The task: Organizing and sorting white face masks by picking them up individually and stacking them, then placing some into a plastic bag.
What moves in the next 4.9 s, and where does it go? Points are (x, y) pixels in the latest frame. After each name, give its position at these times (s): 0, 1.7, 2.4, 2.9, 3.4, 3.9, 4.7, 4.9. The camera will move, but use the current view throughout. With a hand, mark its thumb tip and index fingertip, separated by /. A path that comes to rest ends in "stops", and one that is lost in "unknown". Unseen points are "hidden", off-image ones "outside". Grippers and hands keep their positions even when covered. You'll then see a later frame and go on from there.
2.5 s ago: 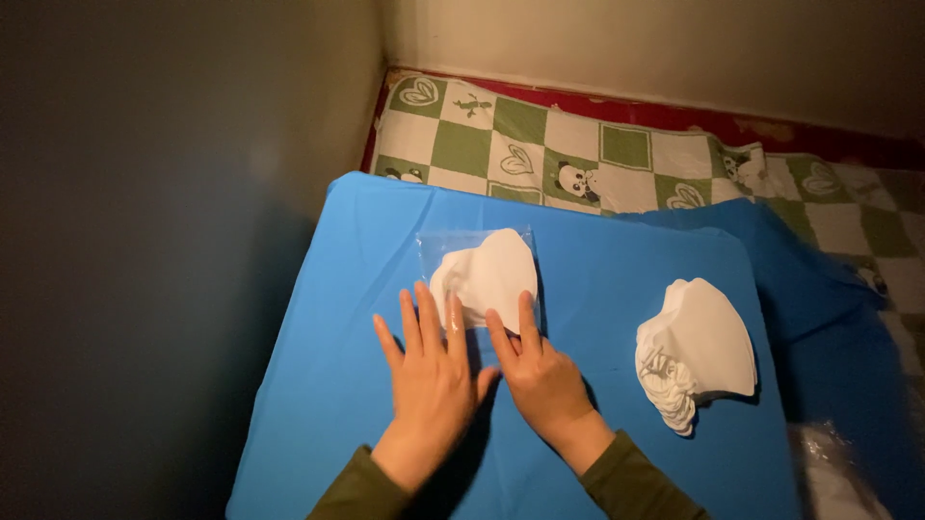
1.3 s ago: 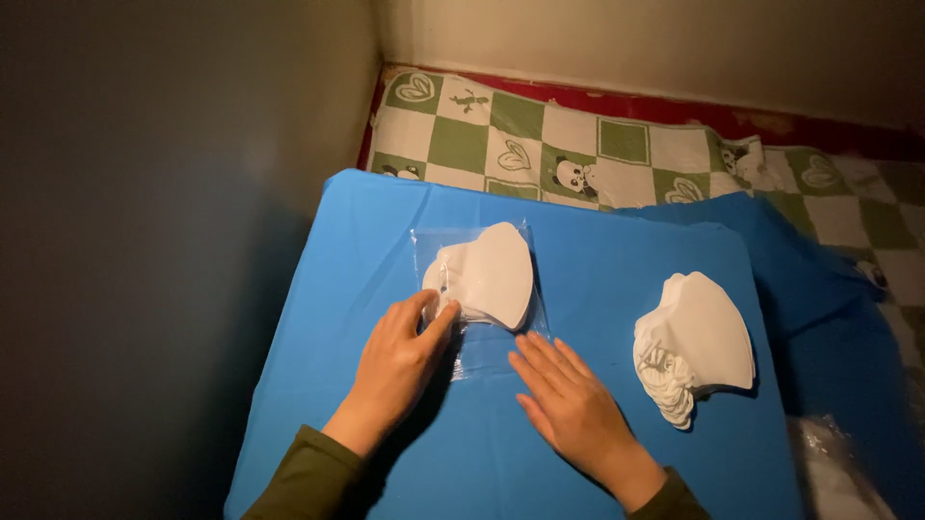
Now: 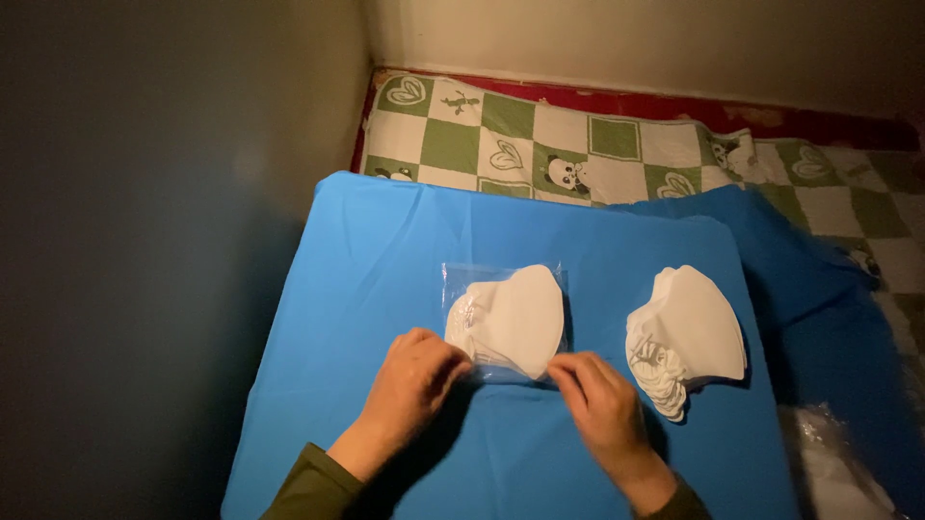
clear plastic bag of white masks: (504, 322) hidden (851, 491) hidden hidden hidden hidden hidden
white face mask: (697, 324) (697, 324) (697, 324) (697, 324) (695, 322) (695, 325) (526, 321) (526, 320)
left hand: (471, 367)/(458, 373) outside/(613, 457) (474, 410)/(483, 384) (477, 420)/(488, 396) (479, 424)/(490, 400) (481, 429)/(487, 396) (454, 314)/(459, 301) (458, 316)/(459, 306)

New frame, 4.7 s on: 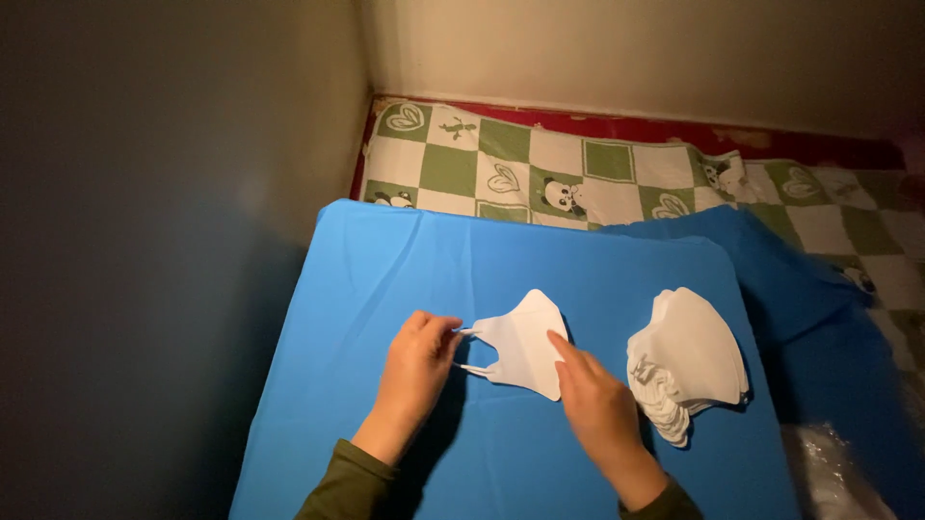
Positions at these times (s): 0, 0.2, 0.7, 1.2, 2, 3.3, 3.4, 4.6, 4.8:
white face mask: (698, 347) (698, 347) (698, 347) (694, 344) (639, 388) (525, 341) (526, 341) stops
white face mask: hidden hidden hidden hidden hidden (698, 342) (698, 342) (692, 340) (641, 380)
left hand: (455, 337)/(459, 324) (458, 339)/(459, 329) (457, 342)/(457, 336) (463, 342)/(458, 326) (512, 395)/(500, 319) (464, 347)/(460, 328) (468, 348)/(461, 325) (509, 448)/(513, 424) (509, 428)/(490, 365)
right hand: (562, 367)/(556, 333) (566, 369)/(552, 341) (679, 361)/(688, 332) (698, 361)/(721, 341) (677, 401)/(666, 415) (552, 360)/(556, 336) (555, 364)/(561, 336) (720, 367)/(730, 363) (676, 403)/(683, 371)

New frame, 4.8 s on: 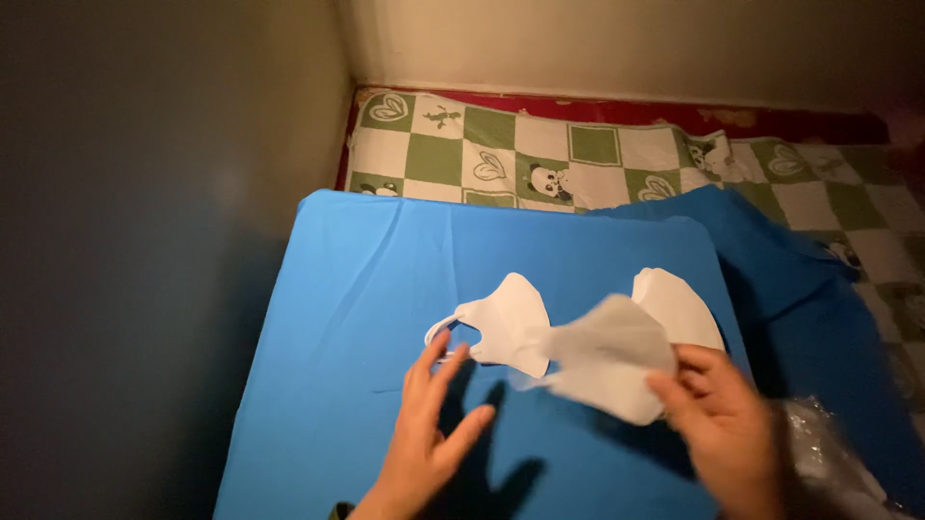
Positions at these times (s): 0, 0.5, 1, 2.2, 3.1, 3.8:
white face mask: (610, 358) (516, 331) (504, 325) (486, 307) (486, 307) hidden
white face mask: (676, 308) (676, 308) (676, 308) (670, 319) (523, 329) (502, 325)
left hand: (487, 412)/(467, 351) (434, 333)/(437, 318) (436, 335)/(439, 323) (373, 313)/(413, 317) (465, 356)/(467, 321) (441, 335)/(444, 325)
right hand: (653, 382)/(659, 350) (551, 344)/(563, 295) (538, 344)/(538, 320) (693, 335)/(710, 317) (579, 348)/(587, 311) (546, 340)/(538, 320)

